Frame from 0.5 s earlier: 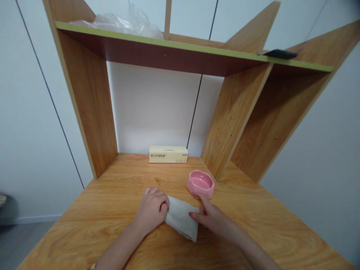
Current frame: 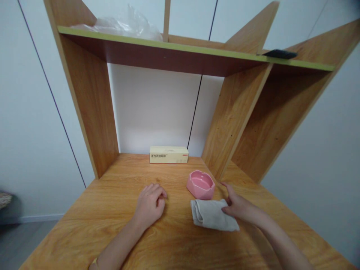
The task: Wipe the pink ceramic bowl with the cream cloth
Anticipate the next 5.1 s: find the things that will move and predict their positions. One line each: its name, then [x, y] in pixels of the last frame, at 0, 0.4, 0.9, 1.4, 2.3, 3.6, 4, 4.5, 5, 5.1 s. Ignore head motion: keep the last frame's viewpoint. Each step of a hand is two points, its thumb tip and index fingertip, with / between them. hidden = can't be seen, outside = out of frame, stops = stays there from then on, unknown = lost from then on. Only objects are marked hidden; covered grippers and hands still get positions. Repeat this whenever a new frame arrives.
pink ceramic bowl: [201, 185] [201, 185] [201, 185] [201, 185] [201, 185] [192, 179] [146, 176] [136, 176] stops
cream cloth: [214, 214] [220, 215] [220, 215] [220, 215] [220, 215] [184, 207] [134, 202] [136, 201] [123, 201] [129, 203]
left hand: [159, 200]/[166, 199] [156, 198]/[164, 190] [154, 197]/[162, 190] [152, 195]/[159, 190] [154, 196]/[161, 194] [172, 209]/[177, 210] [111, 212]/[128, 204] [130, 212]/[138, 204] [142, 206]/[147, 197] [156, 204]/[162, 195]
right hand: [227, 209]/[220, 184] [182, 196]/[176, 184] [176, 205]/[170, 193] [176, 205]/[170, 194] [176, 205]/[169, 196] [202, 178]/[196, 174] [156, 172]/[154, 174] [142, 171]/[145, 172] unknown

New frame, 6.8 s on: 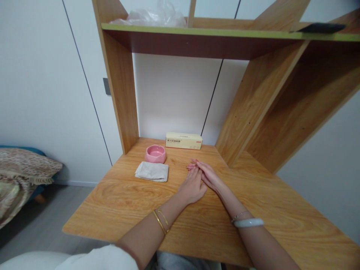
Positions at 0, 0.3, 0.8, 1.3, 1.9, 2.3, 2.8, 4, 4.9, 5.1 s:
cream cloth: [152, 172] [152, 172] [152, 172] [152, 172] [152, 172] [152, 172] [152, 172] [152, 172] [177, 173] [177, 174]
left hand: [204, 184]/[203, 166] [206, 184]/[202, 167] [207, 184]/[205, 168] [208, 185]/[205, 169] [209, 185]/[207, 169] [210, 186]/[209, 170] [210, 187]/[208, 170] [149, 154]/[148, 151] [152, 155]/[152, 154] [154, 156]/[152, 154]
right hand: [196, 162]/[192, 161] [195, 163]/[192, 162] [193, 164]/[191, 163] [194, 165]/[192, 163] [194, 165]/[192, 163] [193, 166]/[193, 164] [193, 165]/[193, 165] [184, 169]/[182, 163] [189, 175]/[187, 171] [187, 179]/[187, 173]

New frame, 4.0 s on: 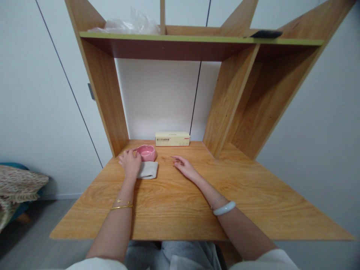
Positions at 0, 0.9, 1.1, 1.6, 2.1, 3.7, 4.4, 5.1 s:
pink ceramic bowl: [146, 153] [146, 154] [146, 153] [146, 153] [147, 153] [166, 160] [173, 158] [176, 156]
cream cloth: [147, 170] [167, 169] [167, 169] [167, 169] [167, 170] hidden [175, 175] [177, 176]
left hand: [138, 153]/[137, 150] [142, 154]/[142, 153] [144, 154]/[142, 153] [148, 158]/[144, 154] [148, 160]/[144, 155] [164, 160]/[160, 156] [170, 165]/[167, 148] [174, 165]/[168, 157]
right hand: [173, 163]/[170, 158] [178, 169]/[176, 166] [176, 172]/[176, 167] [178, 173]/[176, 167] [175, 170]/[173, 165] unknown

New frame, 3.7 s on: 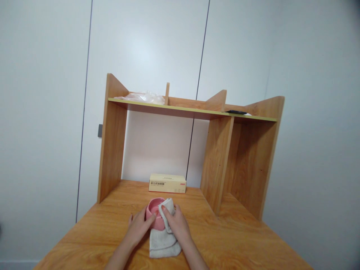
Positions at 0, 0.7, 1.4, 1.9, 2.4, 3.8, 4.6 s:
pink ceramic bowl: [157, 213] [167, 212] [169, 209] [167, 209] [167, 208] [166, 207] [163, 206]
left hand: [155, 214]/[152, 207] [162, 223]/[161, 197] [166, 223]/[161, 209] [165, 222]/[159, 212] [165, 213]/[159, 210] [162, 211]/[160, 208] [162, 212]/[158, 208]

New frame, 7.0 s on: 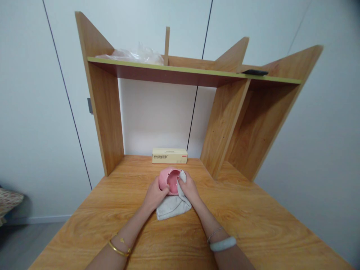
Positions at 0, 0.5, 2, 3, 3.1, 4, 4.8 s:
left hand: [167, 186]/[166, 179] [169, 184]/[165, 175] [175, 189]/[168, 177] [167, 181]/[166, 180] stops

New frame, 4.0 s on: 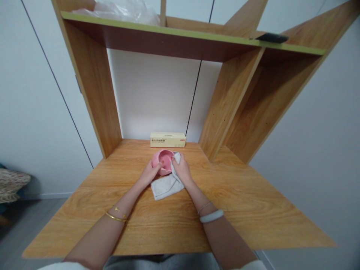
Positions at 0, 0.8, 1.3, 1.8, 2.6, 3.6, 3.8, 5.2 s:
cream cloth: [168, 184] [169, 184] [170, 185] [171, 185] [172, 182] [175, 182] [175, 184] [171, 186]
right hand: [173, 159]/[176, 154] [174, 160]/[176, 155] [170, 162]/[177, 149] [176, 163]/[179, 153] [177, 161]/[178, 148] [176, 156]/[176, 144] [178, 159]/[180, 151] [176, 160]/[182, 150]

